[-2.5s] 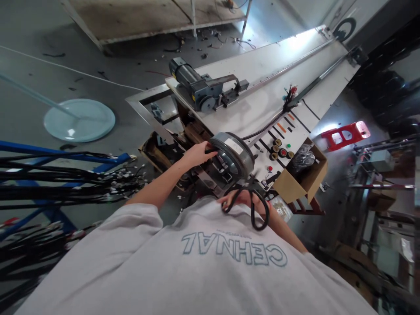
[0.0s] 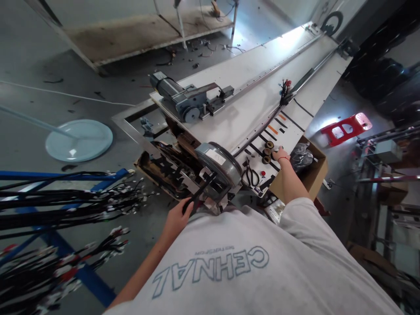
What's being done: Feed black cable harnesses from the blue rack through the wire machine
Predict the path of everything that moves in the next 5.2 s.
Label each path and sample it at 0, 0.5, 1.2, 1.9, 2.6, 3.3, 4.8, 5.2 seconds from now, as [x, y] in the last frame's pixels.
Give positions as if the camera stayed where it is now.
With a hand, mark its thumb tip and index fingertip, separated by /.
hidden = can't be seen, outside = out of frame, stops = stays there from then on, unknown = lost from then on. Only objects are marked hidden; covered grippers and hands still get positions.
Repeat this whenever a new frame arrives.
black cable harness with red and white connectors: [240, 151] [229, 145] [207, 171] [202, 189] [198, 190] [208, 179] [202, 182] [202, 184]
left hand: [193, 203]/[194, 201] [197, 176]/[199, 184] [203, 178]/[204, 183] [191, 204]/[191, 206] [192, 200]/[190, 204] [202, 183]/[203, 194] [194, 194]/[194, 196] [193, 197]/[193, 197]
right hand: [273, 153]/[279, 150] [222, 183]/[222, 172] [209, 176]/[209, 169] [267, 165]/[274, 165] [267, 171]/[273, 176] stops

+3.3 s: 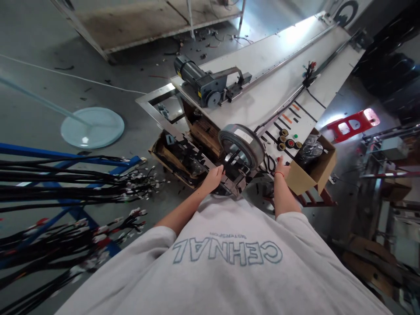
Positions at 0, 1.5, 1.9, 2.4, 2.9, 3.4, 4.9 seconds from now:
black cable harness with red and white connectors: [228, 162] [221, 166] [220, 168] stops
left hand: [223, 165]/[223, 176] [213, 176]/[213, 179] [212, 179]/[211, 180] [215, 176]/[213, 179] [211, 179]/[210, 182] stops

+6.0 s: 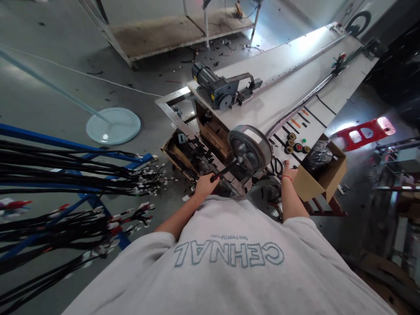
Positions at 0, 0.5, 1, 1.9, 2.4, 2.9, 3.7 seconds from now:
black cable harness with red and white connectors: [224, 170] [226, 170] [226, 173] [232, 162] [233, 159] [241, 156] [231, 148]
black-handled scissors: [276, 164] [276, 164] [276, 164] [276, 164] [273, 163] [271, 162] [254, 187]
left hand: [217, 177]/[216, 180] [222, 178]/[220, 182] [223, 181]/[221, 182] [232, 162]/[229, 175] [237, 155]/[236, 165] [239, 158]/[234, 157] [229, 145]/[223, 147]

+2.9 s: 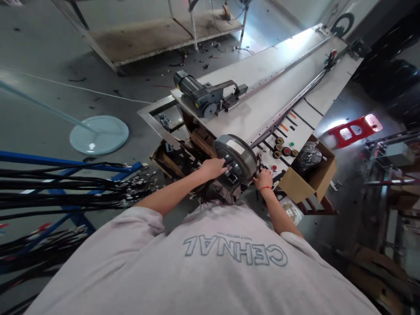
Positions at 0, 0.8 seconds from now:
black cable harness with red and white connectors: [228, 164] [218, 157]
black-handled scissors: [260, 167] [240, 197]
left hand: [226, 166]/[221, 165] [214, 154]/[209, 156]
right hand: [254, 177]/[259, 171] [234, 182]/[234, 197]

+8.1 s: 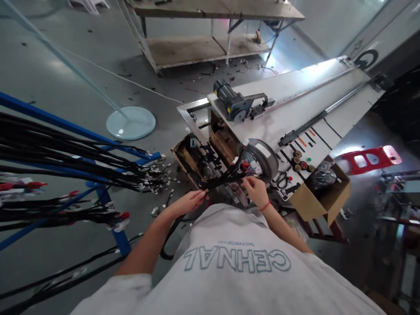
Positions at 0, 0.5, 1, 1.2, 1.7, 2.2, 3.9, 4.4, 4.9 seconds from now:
black cable harness with red and white connectors: [217, 183] [218, 181] [223, 203] [222, 207] [240, 163] [236, 164] hidden hidden [245, 163]
long grey sliding clamp arm: [302, 129] [302, 129] [302, 129] [302, 129] [302, 129] [302, 129] [302, 129] [275, 146] [286, 139]
left hand: [210, 193]/[208, 201] [212, 190]/[211, 198] [219, 206]/[218, 218] [215, 217]/[209, 230] [238, 164]/[236, 171] [234, 166]/[235, 168] unknown
right hand: [241, 178]/[240, 177] [246, 183]/[244, 189] [234, 168]/[234, 172] [229, 178]/[222, 180] [247, 162]/[248, 160] [245, 167]/[244, 171] [284, 124]/[286, 126] [282, 133]/[281, 140] [294, 139]/[290, 135]

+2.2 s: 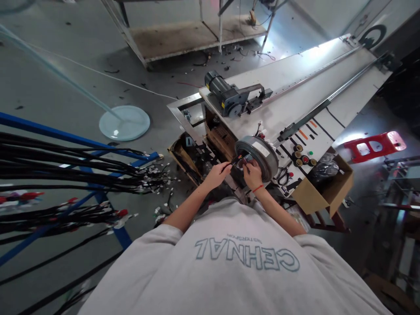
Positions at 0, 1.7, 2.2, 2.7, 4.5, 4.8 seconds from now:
black cable harness with red and white connectors: [234, 163] hidden hidden [244, 160] [225, 185] [240, 175]
long grey sliding clamp arm: [303, 121] [303, 121] [275, 140] [289, 133] stops
right hand: [244, 165]/[242, 169] [284, 116]/[286, 118] [282, 126]/[281, 134] [295, 133]/[290, 128] [279, 175]/[283, 169] [295, 171]/[299, 177]

